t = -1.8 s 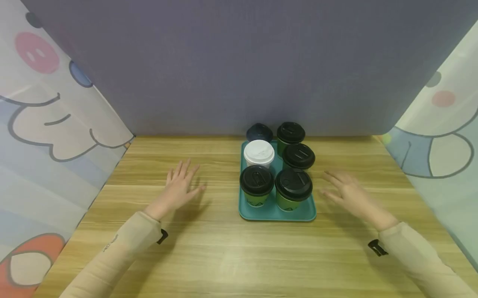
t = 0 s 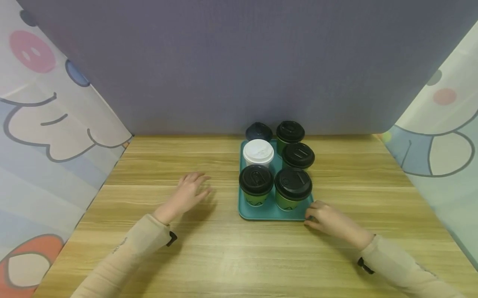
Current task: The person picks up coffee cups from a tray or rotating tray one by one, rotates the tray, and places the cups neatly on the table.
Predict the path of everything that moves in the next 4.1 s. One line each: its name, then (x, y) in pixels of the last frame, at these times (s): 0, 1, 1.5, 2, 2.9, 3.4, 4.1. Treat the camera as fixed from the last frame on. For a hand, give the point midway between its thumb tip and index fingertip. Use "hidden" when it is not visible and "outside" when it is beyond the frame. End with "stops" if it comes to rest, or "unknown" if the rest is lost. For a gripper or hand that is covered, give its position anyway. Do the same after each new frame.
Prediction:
green coffee cup with black lid: (256, 185) (256, 185) (257, 186) (257, 186) (245, 168) (225, 148) (195, 137)
left hand: (207, 186) (252, 182) (266, 183) (266, 184) (250, 164) (227, 140) (195, 125)

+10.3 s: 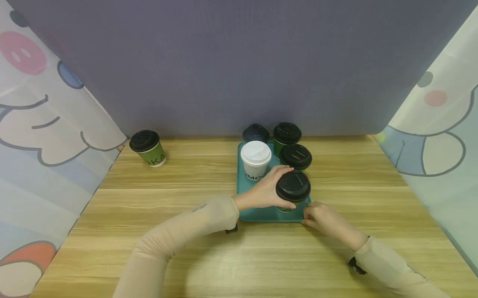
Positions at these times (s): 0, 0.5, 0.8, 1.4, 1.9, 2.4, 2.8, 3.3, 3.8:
green coffee cup with black lid: (291, 190) (292, 192) (290, 193) (267, 176) (237, 167) (210, 158) (198, 152) (187, 148) (181, 145)
left hand: (296, 189) (297, 191) (295, 190) (270, 175) (236, 163) (207, 152) (194, 145) (182, 139) (176, 134)

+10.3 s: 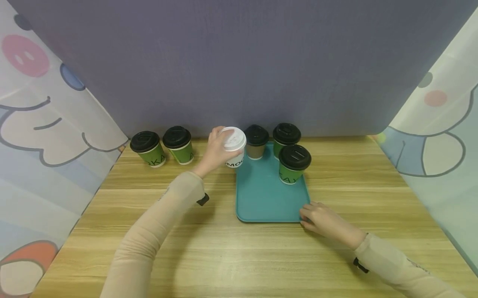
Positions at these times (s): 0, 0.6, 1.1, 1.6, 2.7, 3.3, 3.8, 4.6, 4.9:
white coffee cup with white lid: (233, 147) (221, 145) (215, 146) stops
left hand: (237, 141) (223, 139) (216, 139) (215, 138) (213, 135) (227, 136) (246, 142) (277, 152) (287, 154)

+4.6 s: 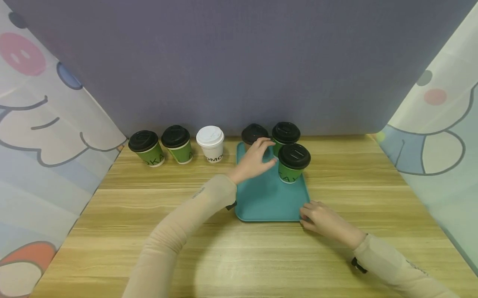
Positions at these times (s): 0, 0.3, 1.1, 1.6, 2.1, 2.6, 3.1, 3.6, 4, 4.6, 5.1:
green coffee cup with black lid: (293, 163) (293, 163) (293, 163) (294, 163) (294, 163) (294, 165) (286, 165) (272, 167) (254, 165) (223, 164) (192, 164)
left hand: (276, 151) (287, 153) (303, 156) (306, 159) (306, 160) (307, 162) (298, 163) (282, 166) (261, 165) (228, 164) (194, 163)

